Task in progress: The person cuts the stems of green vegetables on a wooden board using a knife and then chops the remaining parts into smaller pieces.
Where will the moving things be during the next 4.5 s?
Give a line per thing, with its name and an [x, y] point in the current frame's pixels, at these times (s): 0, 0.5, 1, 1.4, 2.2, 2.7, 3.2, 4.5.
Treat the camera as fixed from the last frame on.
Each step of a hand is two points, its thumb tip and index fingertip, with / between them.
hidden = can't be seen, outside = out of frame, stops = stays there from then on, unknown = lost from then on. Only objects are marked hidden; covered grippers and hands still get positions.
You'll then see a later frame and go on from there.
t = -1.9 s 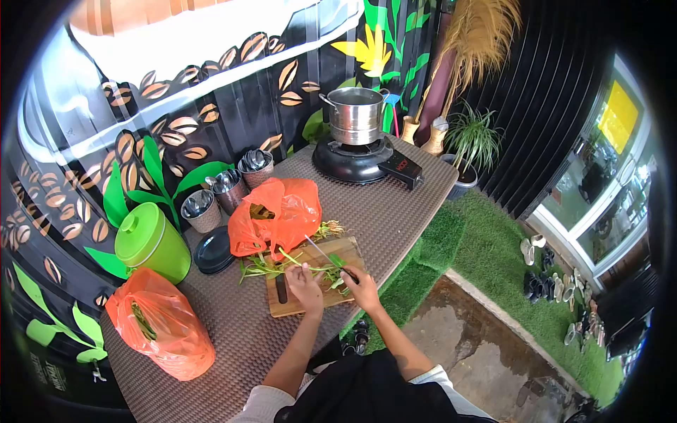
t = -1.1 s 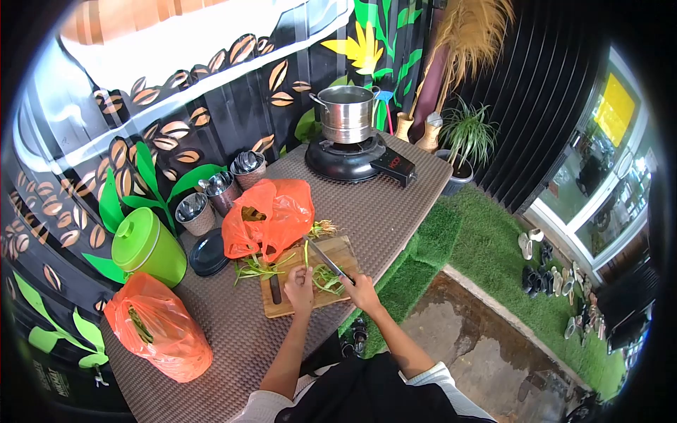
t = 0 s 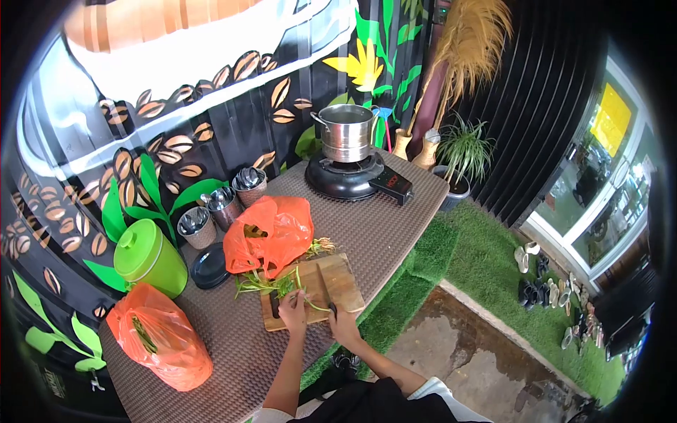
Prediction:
kitchen knife with black handle: [326, 289] [352, 279] [356, 263] [350, 272] [348, 263] [341, 265] [337, 265] [331, 270]
long green vegetable stem: [303, 293] [325, 287] [335, 275] [323, 277] [326, 285] stops
left hand: [301, 288]/[301, 289] [321, 281]/[320, 278] [330, 270]/[329, 266] [323, 259]/[324, 254] [337, 275]/[337, 268] [329, 276]/[329, 269] [327, 276]/[328, 269] [332, 281]/[327, 278]
right hand: [330, 310]/[331, 305] [355, 297]/[353, 302] [356, 287]/[356, 285] [352, 280]/[350, 284] [362, 270]/[359, 287] [352, 277]/[348, 290] [350, 275]/[342, 281] [344, 283]/[339, 280]

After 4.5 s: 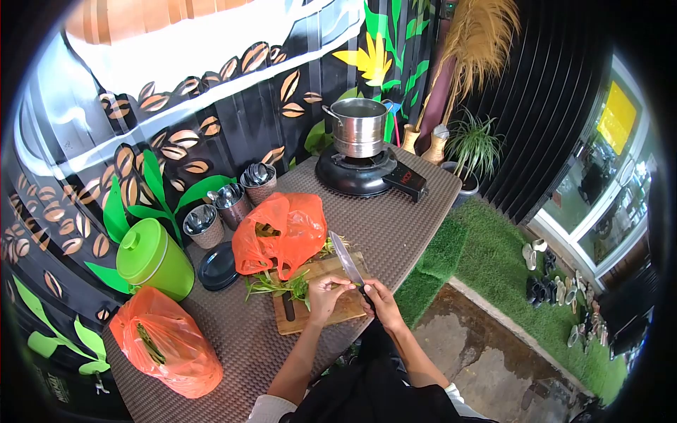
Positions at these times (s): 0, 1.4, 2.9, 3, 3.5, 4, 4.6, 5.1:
kitchen knife with black handle: [351, 271] [362, 270] [365, 274] stops
long green vegetable stem: [341, 284] [354, 277] [359, 279] [360, 280] [360, 279] [358, 281] [361, 282] [363, 284]
left hand: [352, 283]/[347, 280] [351, 272]/[356, 271] [354, 273]/[362, 276] [356, 275]/[364, 276] [352, 271]/[357, 272] [355, 277]/[359, 276] stops
right hand: [366, 284]/[359, 282] [376, 289]/[369, 278] [376, 293]/[371, 280] [378, 293]/[373, 281] [381, 291]/[371, 280] [376, 292]/[367, 281] stops

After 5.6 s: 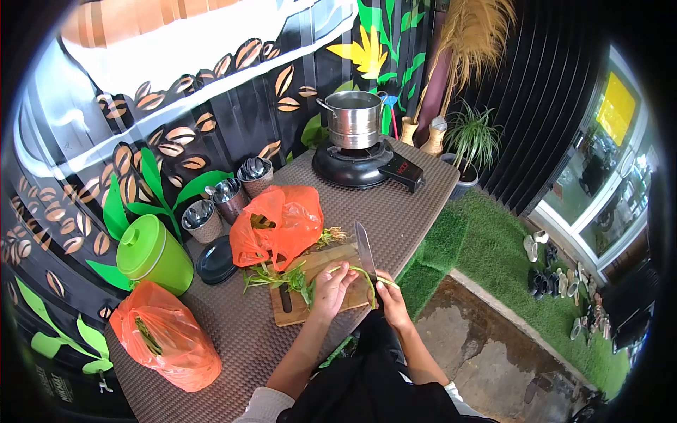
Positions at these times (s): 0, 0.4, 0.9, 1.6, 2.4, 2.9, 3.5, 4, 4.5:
left hand: [343, 263]/[345, 260] [355, 266]/[354, 263] [349, 267]/[348, 263] [355, 272]/[353, 265] [354, 269]/[353, 263] [351, 268]/[350, 263] stops

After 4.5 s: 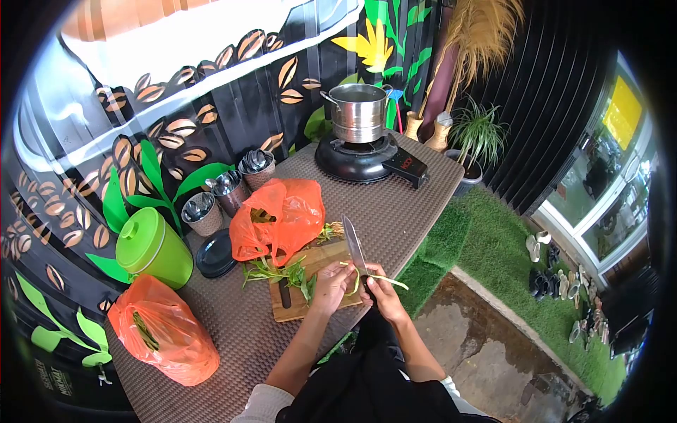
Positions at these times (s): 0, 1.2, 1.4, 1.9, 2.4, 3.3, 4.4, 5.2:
kitchen knife with black handle: [358, 259] [353, 258] [352, 257] [349, 256] [347, 255] [324, 267] [363, 280] [358, 281]
long green vegetable stem: [368, 275] [370, 275] [370, 275] [368, 273] [366, 272] [348, 267] [344, 282] [346, 283]
left hand: [349, 264]/[350, 260] [343, 260]/[349, 256] [344, 262]/[350, 258] [341, 261]/[346, 259] [339, 261]/[344, 258] [295, 253]/[293, 246] [351, 278]/[350, 275] [351, 281]/[351, 280]
right hand: [369, 276]/[362, 265] [365, 275]/[359, 262] [363, 275]/[358, 263] [363, 273]/[358, 264] [359, 271]/[353, 261] [342, 267]/[342, 277] [367, 296]/[373, 291] [362, 301]/[370, 296]

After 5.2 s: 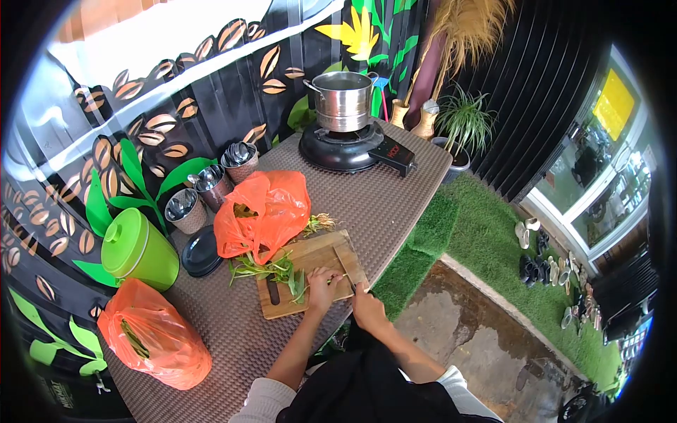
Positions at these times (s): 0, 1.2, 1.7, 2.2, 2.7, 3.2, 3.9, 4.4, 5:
kitchen knife with black handle: [347, 275] [343, 274] [339, 270] [339, 268] [338, 273] [335, 271] stops
right hand: [352, 295]/[360, 290] [356, 299]/[359, 288] [350, 296]/[354, 285] [350, 291]/[354, 280] [347, 300]/[353, 288] [344, 300]/[349, 286] [340, 298]/[348, 286] stops

